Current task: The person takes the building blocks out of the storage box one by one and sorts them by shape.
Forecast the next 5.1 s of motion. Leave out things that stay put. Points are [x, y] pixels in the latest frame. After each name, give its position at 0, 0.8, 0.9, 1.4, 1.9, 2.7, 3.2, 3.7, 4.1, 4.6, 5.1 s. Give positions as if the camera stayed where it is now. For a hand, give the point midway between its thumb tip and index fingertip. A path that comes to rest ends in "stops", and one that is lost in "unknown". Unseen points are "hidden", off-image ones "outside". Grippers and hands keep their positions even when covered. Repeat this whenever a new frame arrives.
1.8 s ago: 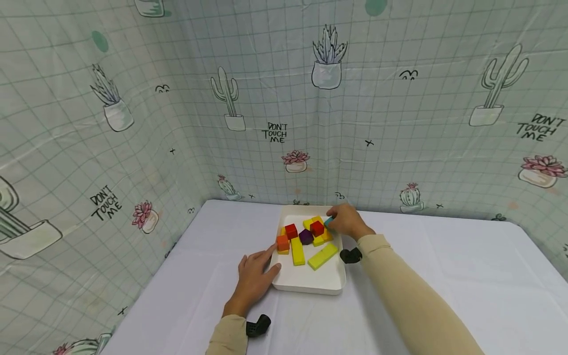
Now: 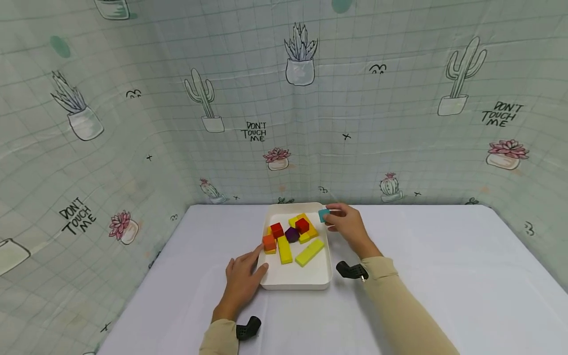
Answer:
teal cube block: [324, 215] [340, 220] [342, 220] [348, 220] [351, 222] [351, 224] [347, 226] [347, 228] stops
right hand: [326, 210] [343, 214] [345, 214] [350, 216] [354, 216] [351, 221] [350, 223] stops

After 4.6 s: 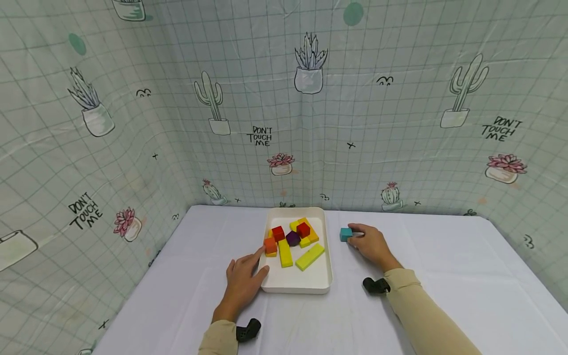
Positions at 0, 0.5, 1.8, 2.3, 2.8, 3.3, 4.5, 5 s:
red cube block: [304, 230] [304, 230] [304, 230] [304, 230] [304, 230] [303, 231] [306, 228] [315, 222]
right hand: [350, 231] [349, 231] [329, 224] [315, 223] [311, 225] [306, 227] [310, 228] [318, 221]

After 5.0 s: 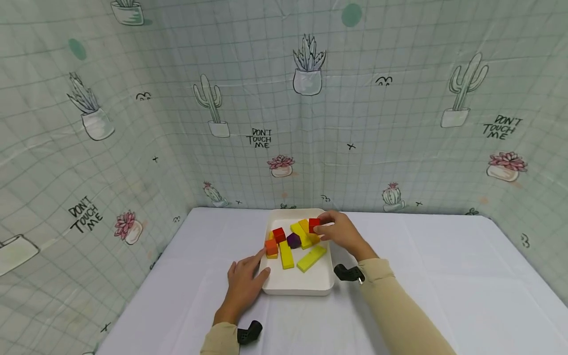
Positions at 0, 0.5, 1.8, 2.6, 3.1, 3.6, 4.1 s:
red cube block: [314, 225] [330, 228] [361, 233] stops
right hand: [317, 224] [332, 224] [363, 228] stops

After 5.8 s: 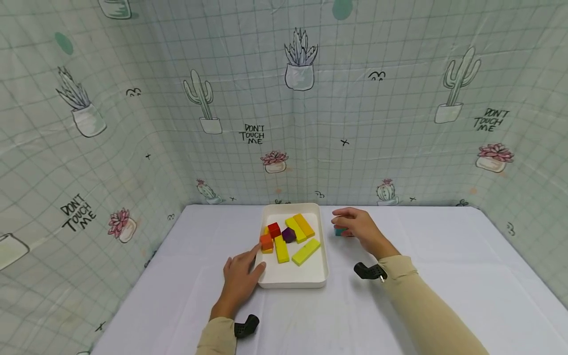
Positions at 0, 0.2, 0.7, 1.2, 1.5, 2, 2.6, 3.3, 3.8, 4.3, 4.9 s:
purple cube block: [288, 235] [288, 235] [288, 235] [288, 235] [288, 235] [288, 235] [288, 235] [288, 234] [289, 231] [293, 225] [304, 221]
right hand: [335, 216] [329, 215] [321, 217] [312, 220] [308, 221] [301, 222] [293, 225] [291, 234] [293, 231] [297, 226] [308, 221]

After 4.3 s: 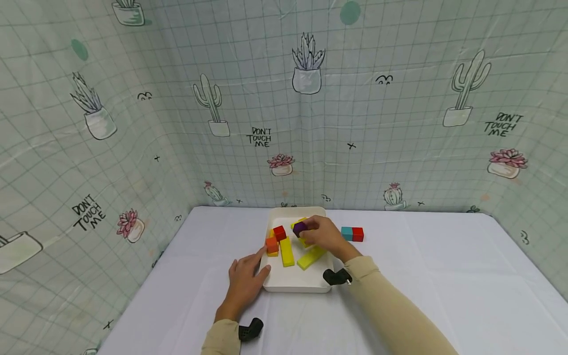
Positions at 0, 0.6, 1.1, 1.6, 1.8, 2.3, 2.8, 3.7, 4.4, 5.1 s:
purple cube block: [299, 229] [310, 224] [322, 223] [334, 224] [339, 225] [350, 226] [364, 225] [373, 230] [372, 232] [370, 235]
right hand: [303, 229] [314, 224] [324, 222] [334, 222] [339, 222] [350, 222] [365, 221] [373, 225] [373, 229] [373, 231]

